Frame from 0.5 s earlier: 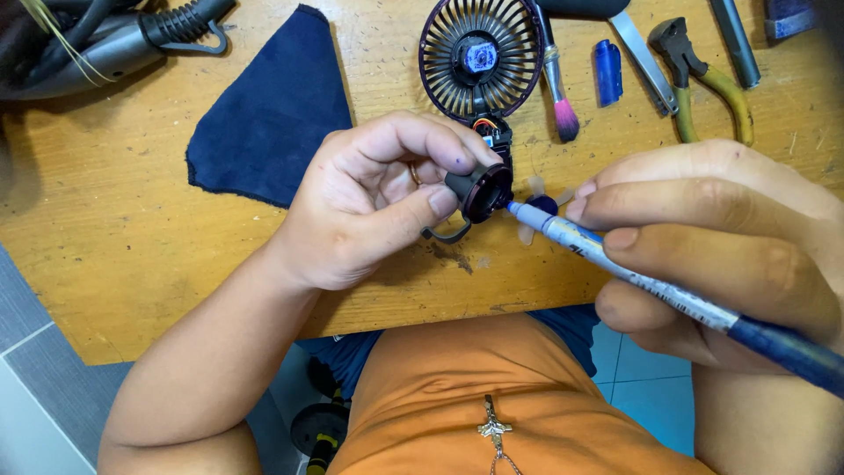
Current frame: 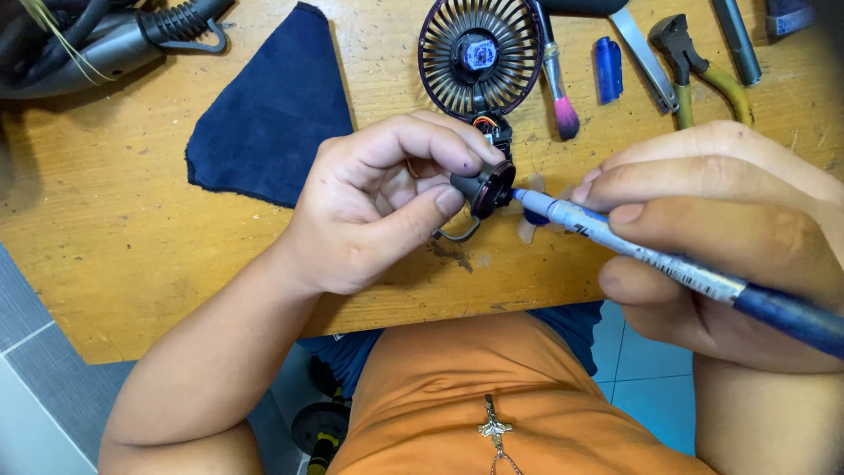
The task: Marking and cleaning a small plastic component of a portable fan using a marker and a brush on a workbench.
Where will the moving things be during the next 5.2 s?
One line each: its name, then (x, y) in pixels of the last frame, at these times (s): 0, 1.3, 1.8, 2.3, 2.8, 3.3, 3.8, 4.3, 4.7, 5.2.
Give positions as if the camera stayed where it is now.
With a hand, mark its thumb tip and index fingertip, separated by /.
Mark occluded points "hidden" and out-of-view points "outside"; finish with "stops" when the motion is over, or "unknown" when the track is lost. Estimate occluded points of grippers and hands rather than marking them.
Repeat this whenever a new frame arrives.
small black plastic fan component: (484, 190) (482, 187) (482, 188) (483, 188) (475, 177) (458, 173) (471, 183) (478, 174) (453, 160) (429, 100)
blue marker pen: (679, 269) (678, 277) (677, 280) (683, 283) (707, 262) (736, 264) (664, 280) (695, 276) (739, 194) (648, 47)
left hand: (457, 194)/(468, 167) (451, 195)/(460, 161) (451, 197)/(460, 163) (453, 198)/(461, 161) (436, 171)/(478, 139) (426, 151)/(480, 140) (435, 163)/(479, 153) (437, 163)/(478, 144) (429, 143)/(465, 123) (416, 115)/(417, 65)
right hand: (613, 294)/(621, 221) (630, 306)/(638, 234) (628, 311)/(636, 239) (631, 312)/(642, 240) (719, 317)/(740, 256) (700, 315)/(699, 249) (613, 314)/(620, 255) (653, 309)/(655, 248) (723, 233)/(719, 152) (627, 84)/(631, 9)

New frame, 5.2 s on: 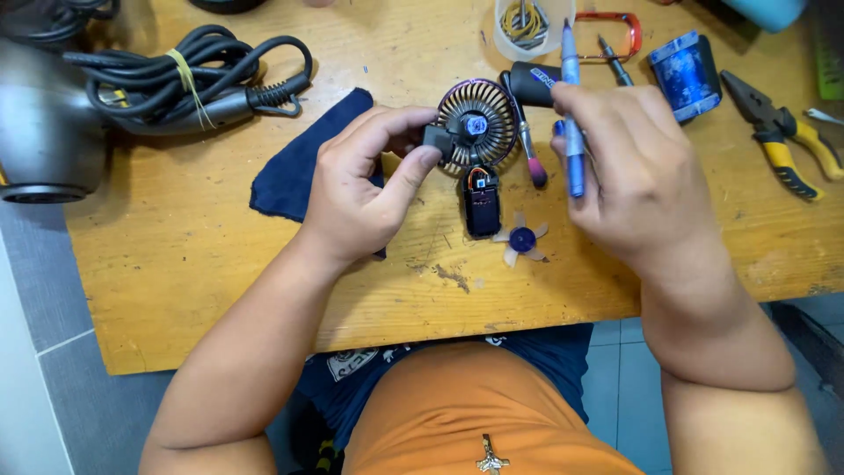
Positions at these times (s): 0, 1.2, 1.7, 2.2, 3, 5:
small black plastic fan component: (440, 141) (442, 157) (383, 116) (374, 109) (421, 133) (358, 83)
blue marker pen: (572, 112) (570, 206) (560, 164) (563, 179) (568, 203) (568, 203)
pink-tipped makeup brush: (522, 128) (522, 128) (522, 128) (516, 129) (534, 130) (502, 190)
left hand: (432, 150)/(433, 120) (434, 164)/(441, 136) (352, 113)/(368, 94) (351, 108)/(392, 90) (402, 144)/(420, 132) (349, 92)/(356, 75)
right hand: (562, 132)/(560, 92) (557, 256)/(560, 221) (549, 221)/(558, 172) (521, 147)/(529, 117) (491, 133)/(524, 111) outside

